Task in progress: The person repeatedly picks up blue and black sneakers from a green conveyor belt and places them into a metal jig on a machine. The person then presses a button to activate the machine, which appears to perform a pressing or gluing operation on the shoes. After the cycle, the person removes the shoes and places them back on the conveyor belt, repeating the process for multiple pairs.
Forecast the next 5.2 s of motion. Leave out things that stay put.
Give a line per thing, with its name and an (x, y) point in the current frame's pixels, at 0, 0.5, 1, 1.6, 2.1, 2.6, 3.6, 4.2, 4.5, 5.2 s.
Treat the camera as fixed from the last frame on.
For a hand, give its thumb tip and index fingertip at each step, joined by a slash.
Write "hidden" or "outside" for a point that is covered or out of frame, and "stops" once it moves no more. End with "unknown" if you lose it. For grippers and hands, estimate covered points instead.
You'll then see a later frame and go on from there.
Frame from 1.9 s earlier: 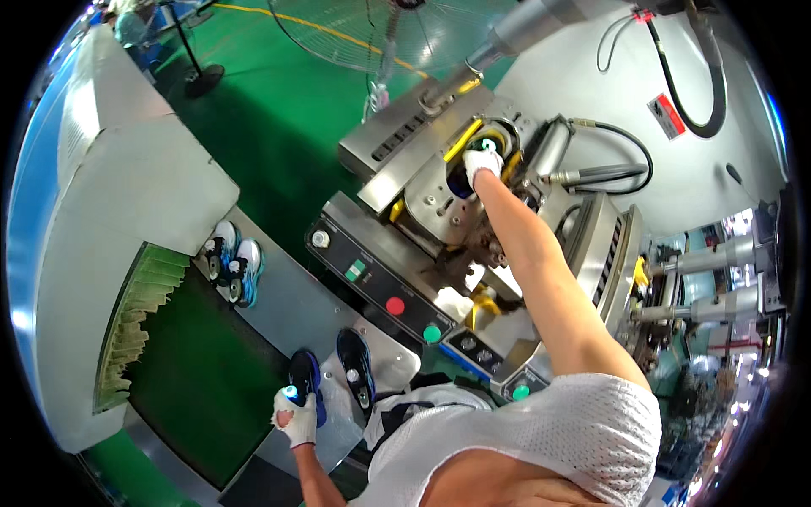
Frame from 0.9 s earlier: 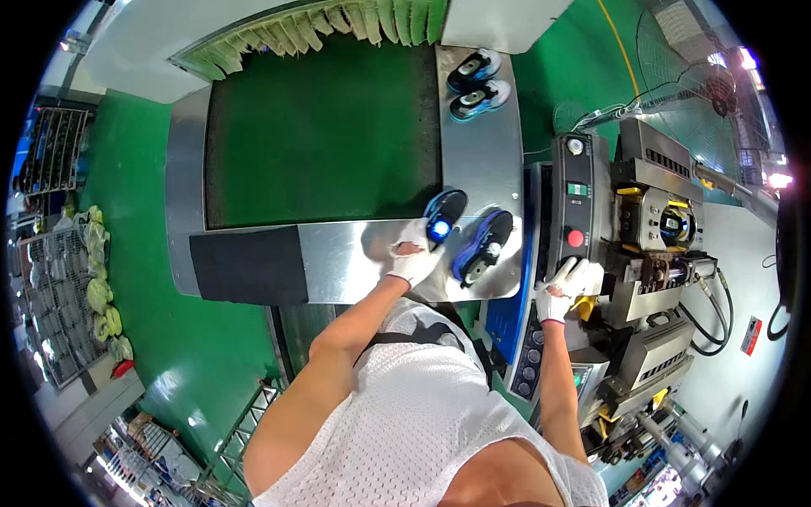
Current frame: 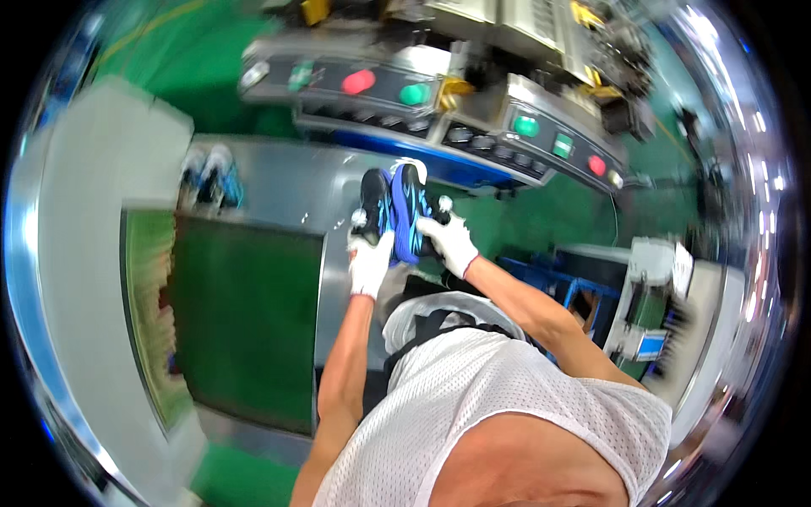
black sneaker with blue sole: (376, 209) (588, 274) (664, 305) (653, 366) stops
black sneaker with blue sole: (412, 209) (592, 304) (633, 364) (667, 314) stops
black sneaker with blue sole: hidden hidden hidden hidden hidden hidden hidden (598, 50) (563, 48) (593, 50)
black sneaker with blue sole: hidden hidden hidden hidden (167, 366) (176, 356) (302, 268) (614, 164) (625, 181) (621, 75)
left hand: (394, 234)/(371, 238) (565, 285)/(541, 247) (656, 313)/(662, 292) (401, 229)/(387, 227) (257, 332)/(241, 334) (172, 364)/(173, 371) (338, 267)/(328, 261) (571, 73)/(559, 46) (557, 50)/(537, 33) (568, 56)/(558, 32)
right hand: (420, 225)/(423, 215) (590, 313)/(586, 312) (637, 363)/(637, 380) (546, 251)/(546, 235) (460, 242)/(458, 224) (479, 234)/(482, 228) (362, 272)/(338, 244) (588, 189)/(581, 179) (601, 214)/(596, 208) (611, 90)/(604, 89)

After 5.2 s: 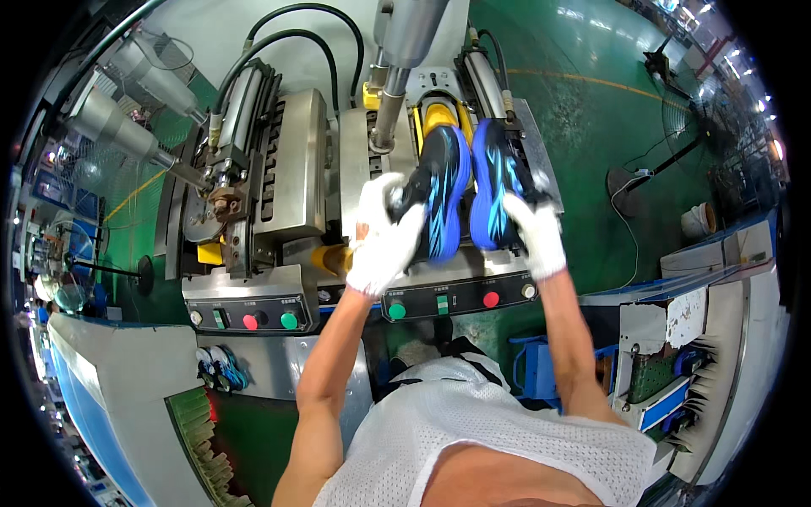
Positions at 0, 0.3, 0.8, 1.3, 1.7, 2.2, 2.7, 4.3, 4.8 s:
black sneaker with blue sole: hidden hidden hidden hidden hidden hidden hidden (247, 181) (214, 341)
black sneaker with blue sole: (435, 193) (344, 375) (319, 429) stops
black sneaker with blue sole: (499, 185) (440, 137) (428, 154) hidden hidden hidden hidden hidden hidden
white, black and turquoise sneaker: hidden hidden hidden hidden hidden hidden (267, 446) (342, 276) (215, 205)
left hand: (417, 210)/(397, 181) (334, 391)/(320, 374) (335, 428)/(321, 429) (261, 420)/(252, 419) (205, 434)/(207, 439) (209, 419)/(202, 424) (274, 442)/(270, 444) (247, 172)/(228, 168) (222, 353)/(199, 350)
right hand: (507, 198)/(506, 191) (438, 137)/(453, 136) (416, 170)/(432, 136) (379, 345)/(359, 308) (296, 388)/(273, 374) (294, 390)/(273, 374) (294, 414)/(295, 393) (365, 306)/(367, 270) (225, 192)/(230, 182)

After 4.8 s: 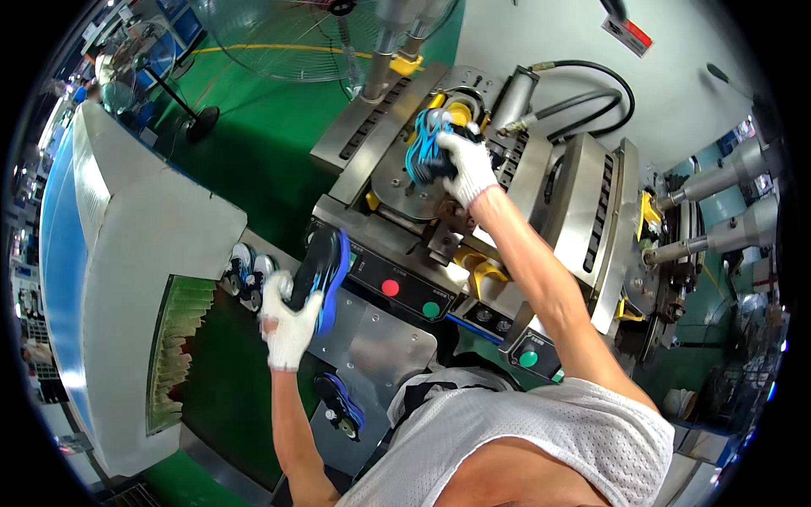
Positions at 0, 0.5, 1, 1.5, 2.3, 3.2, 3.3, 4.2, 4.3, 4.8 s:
black sneaker with blue sole: (319, 279) (311, 431) (320, 419) (334, 416) stops
white, black and turquoise sneaker: (435, 146) (445, 129) (423, 161) hidden hidden hidden hidden hidden hidden hidden
white, black and turquoise sneaker: hidden hidden hidden hidden hidden (207, 330) (221, 342) (400, 394) (446, 388) (504, 370)
left hand: (319, 297)/(286, 275) (312, 431)/(291, 433) (340, 422)/(323, 430) (340, 426)/(321, 412) (174, 366)/(172, 371) (214, 328)/(203, 323) (232, 348)/(215, 341) (331, 384)/(319, 367) (365, 375)/(354, 358) (474, 359)/(482, 339)
right hand: (442, 139)/(448, 131) (434, 125)/(440, 124) (404, 266)/(416, 210) (379, 379)/(375, 340) (283, 381)/(269, 363) (285, 383)/(272, 365) (276, 383)/(266, 362) (410, 414)/(408, 384) (452, 413)/(447, 386) (512, 401)/(505, 369)

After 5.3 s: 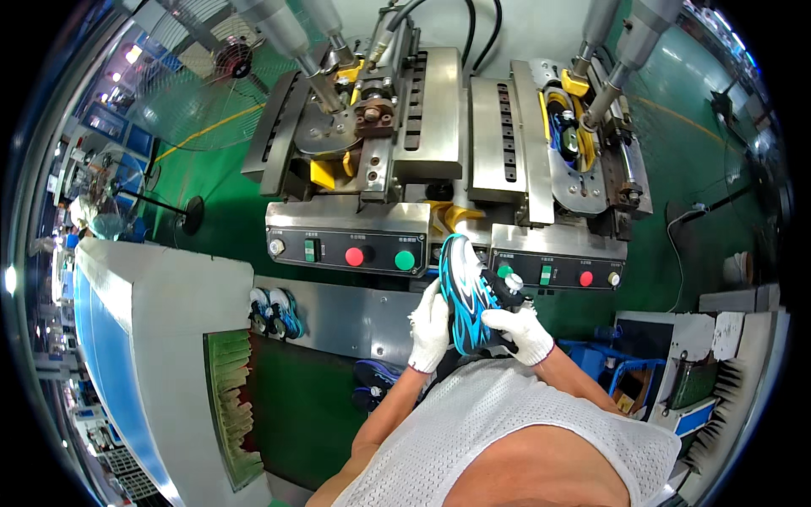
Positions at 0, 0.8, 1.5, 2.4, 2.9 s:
black sneaker with blue sole: (564, 131) (571, 133) (559, 179) (399, 363) (399, 370)
white, black and turquoise sneaker: (473, 294) (624, 280) (606, 175) (556, 124) hidden
left hand: (440, 295)/(442, 277) (572, 140)/(551, 122) (536, 201)/(522, 170) (416, 363)/(394, 373) (396, 393)/(373, 393)
right hand: (485, 315)/(478, 289) (620, 303)/(616, 298) (606, 187)/(607, 175) (548, 139)/(558, 121) (454, 343)/(440, 308)

